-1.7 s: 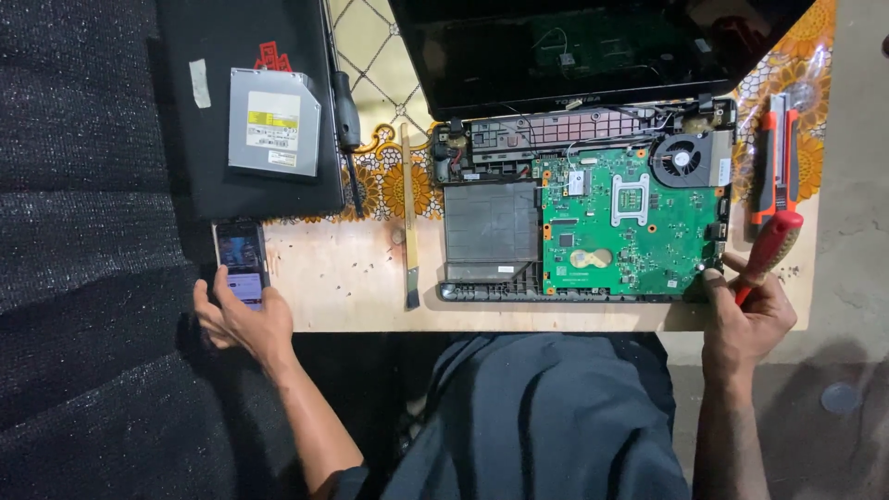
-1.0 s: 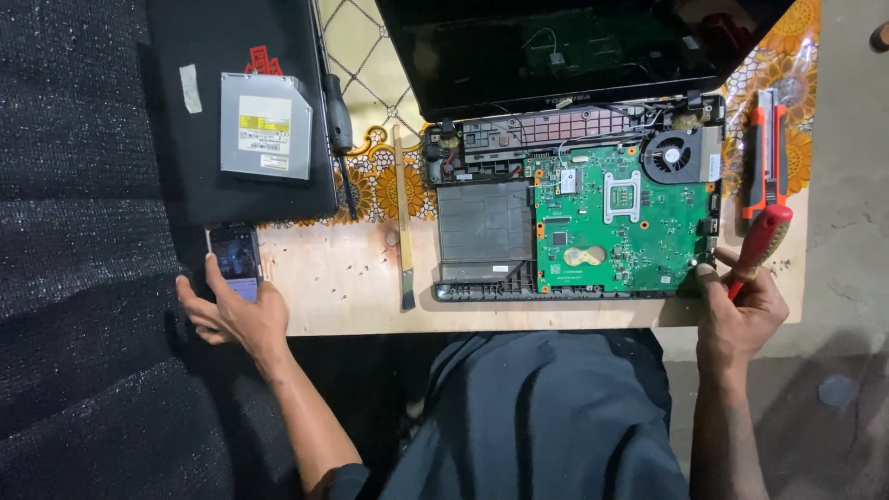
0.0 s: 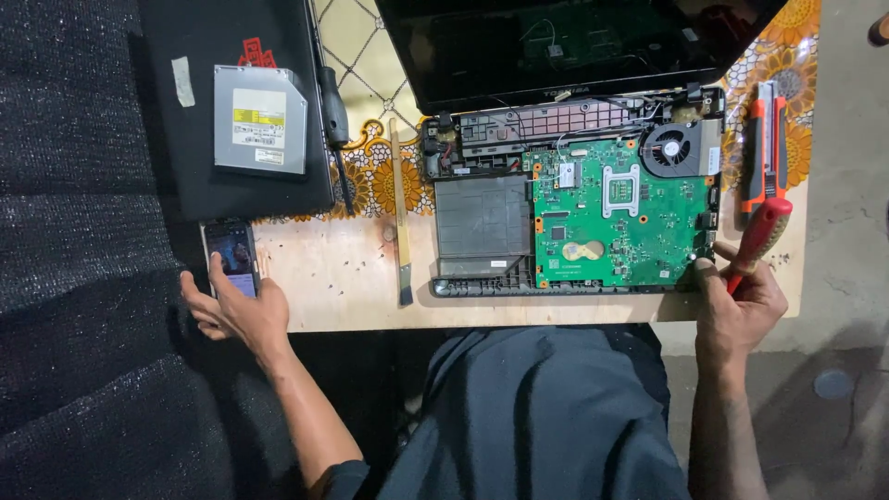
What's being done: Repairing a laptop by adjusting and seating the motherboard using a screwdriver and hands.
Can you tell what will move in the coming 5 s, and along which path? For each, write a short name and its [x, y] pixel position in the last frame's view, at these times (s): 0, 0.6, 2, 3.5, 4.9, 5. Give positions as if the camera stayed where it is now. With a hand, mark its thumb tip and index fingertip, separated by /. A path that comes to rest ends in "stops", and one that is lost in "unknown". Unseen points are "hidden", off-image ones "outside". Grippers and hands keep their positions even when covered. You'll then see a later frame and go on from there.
left hand: [264, 281]/[220, 258] [421, 260]/[424, 242] [547, 261]/[532, 226] [531, 241]/[533, 222] [528, 243]/[539, 230] [528, 243]/[539, 227]

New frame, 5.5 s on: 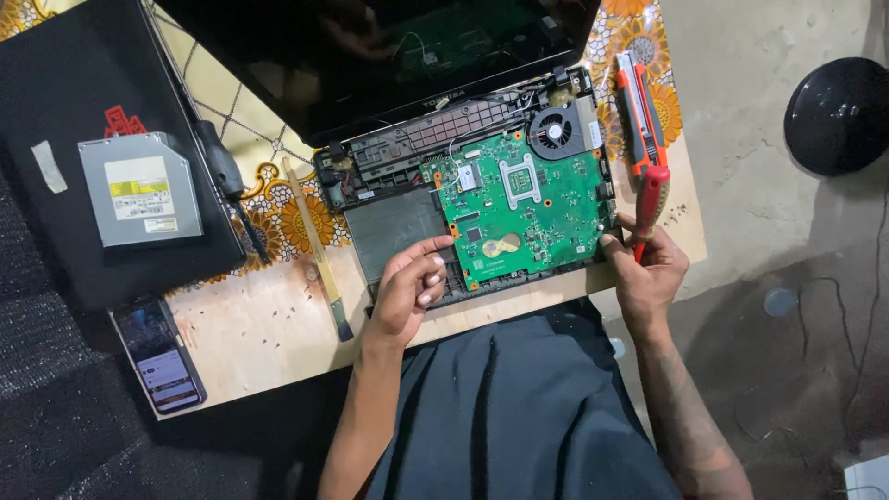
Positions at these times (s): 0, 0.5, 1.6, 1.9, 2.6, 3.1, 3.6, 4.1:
red-handled screwdriver: [645, 217] [645, 217] [646, 220] [657, 221] [637, 262] [569, 326] [547, 356] [571, 353]
left hand: [439, 262]/[450, 239] [455, 275]/[459, 259] [460, 317]/[468, 292] [437, 272]/[439, 245] [473, 289]/[447, 235] [482, 286]/[446, 231] [486, 281]/[448, 231] [505, 283]/[494, 244]
right hand: [599, 237]/[615, 217] [599, 240]/[616, 219] [601, 239]/[617, 220] [643, 231]/[641, 221] [630, 253]/[613, 253] [543, 329]/[549, 311] [525, 362]/[529, 346] [547, 356]/[554, 339]

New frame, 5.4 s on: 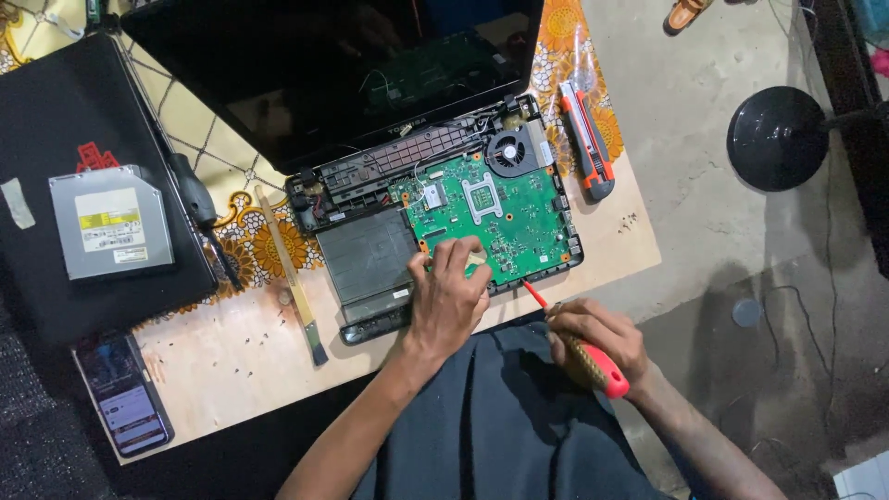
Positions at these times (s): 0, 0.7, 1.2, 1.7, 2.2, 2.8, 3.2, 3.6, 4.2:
red-handled screwdriver: [574, 337] [566, 344] [563, 349] [598, 342] [640, 316] [641, 315] [641, 317] [640, 319] [634, 323]
left hand: [473, 285]/[474, 284] [473, 283]/[471, 289] [497, 280]/[494, 267] [507, 284]/[501, 259] [443, 277]/[429, 260] [438, 287]/[423, 261] stops
right hand: [543, 337]/[547, 329] [540, 347]/[542, 337] [553, 353]/[546, 354] [572, 344]/[574, 333] [610, 303]/[616, 298] [617, 306]/[622, 305] [622, 316]/[627, 310] [621, 317]/[626, 312] [619, 323]/[620, 318]

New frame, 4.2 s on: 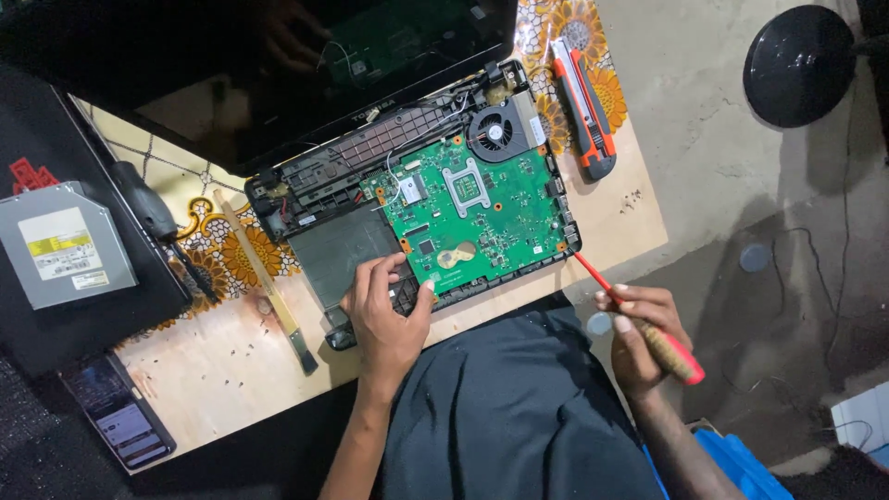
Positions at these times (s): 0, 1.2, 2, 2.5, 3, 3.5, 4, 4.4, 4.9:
red-handled screwdriver: [636, 315] [606, 243] stops
left hand: [428, 287]/[406, 258] [396, 290]/[388, 245] [395, 275]/[397, 231] [395, 253]/[406, 250] [393, 243]/[405, 256] [387, 244]/[403, 257] [385, 246]/[401, 252] [387, 263]/[404, 250] [428, 316]/[404, 257]
right hand: [619, 316]/[620, 309] [574, 231]/[578, 212] [575, 232]/[579, 215] [572, 232]/[579, 215] [572, 231]/[580, 214] stops

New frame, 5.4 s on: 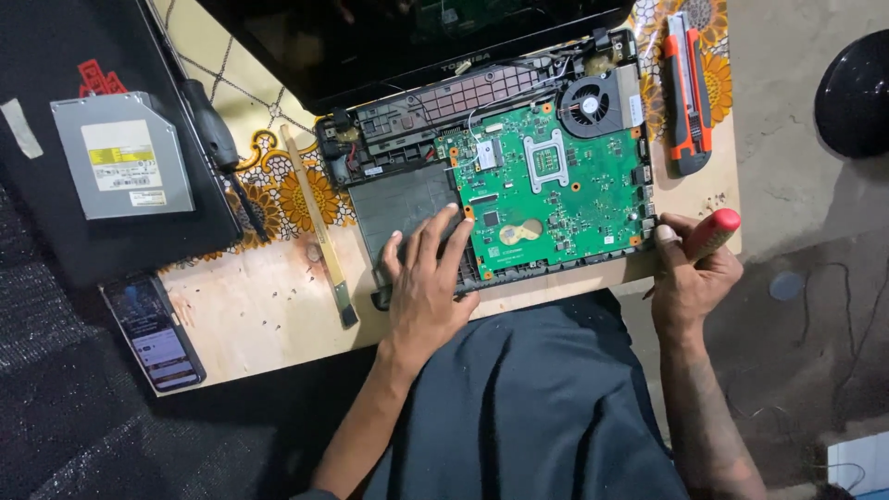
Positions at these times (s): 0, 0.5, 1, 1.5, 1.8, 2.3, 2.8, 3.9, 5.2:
left hand: [476, 294]/[469, 224] [449, 273]/[475, 216] [474, 289]/[475, 221] [483, 259]/[458, 216] [487, 264]/[471, 228] [484, 285]/[477, 254] [470, 303]/[480, 270] [478, 307]/[482, 267] [503, 262]/[536, 251]

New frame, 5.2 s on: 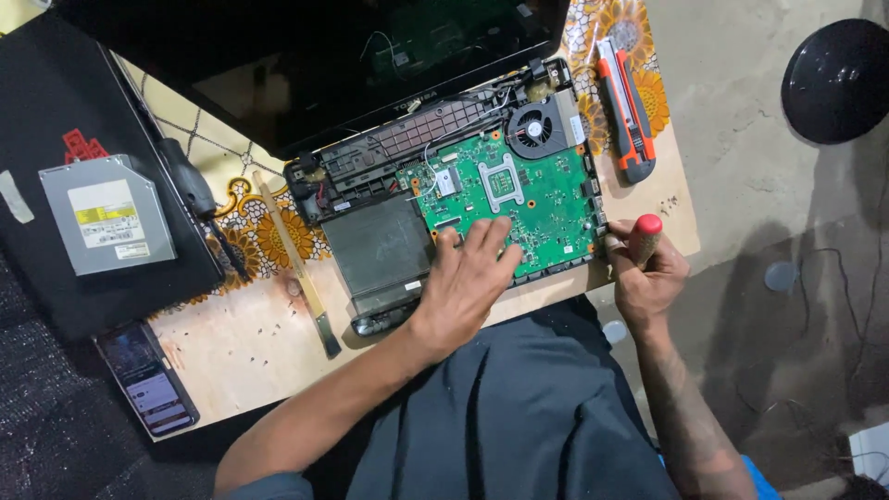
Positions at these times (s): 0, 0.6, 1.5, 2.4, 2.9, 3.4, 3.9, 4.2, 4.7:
red-handled screwdriver: [638, 253] [639, 252] [697, 119] [633, 91] [638, 76] [639, 80] [610, 86] [603, 43] [661, 107]
left hand: [473, 279]/[499, 267] [481, 281]/[509, 280] [445, 280]/[430, 269] [452, 270]/[438, 265] stops
right hand: [608, 239]/[615, 224] [609, 237]/[615, 222] [691, 126]/[713, 89] [625, 100]/[695, 62] [641, 73]/[700, 39] [638, 81]/[701, 45] [596, 102]/[664, 45] [591, 84]/[641, 21] [666, 121]/[744, 70]

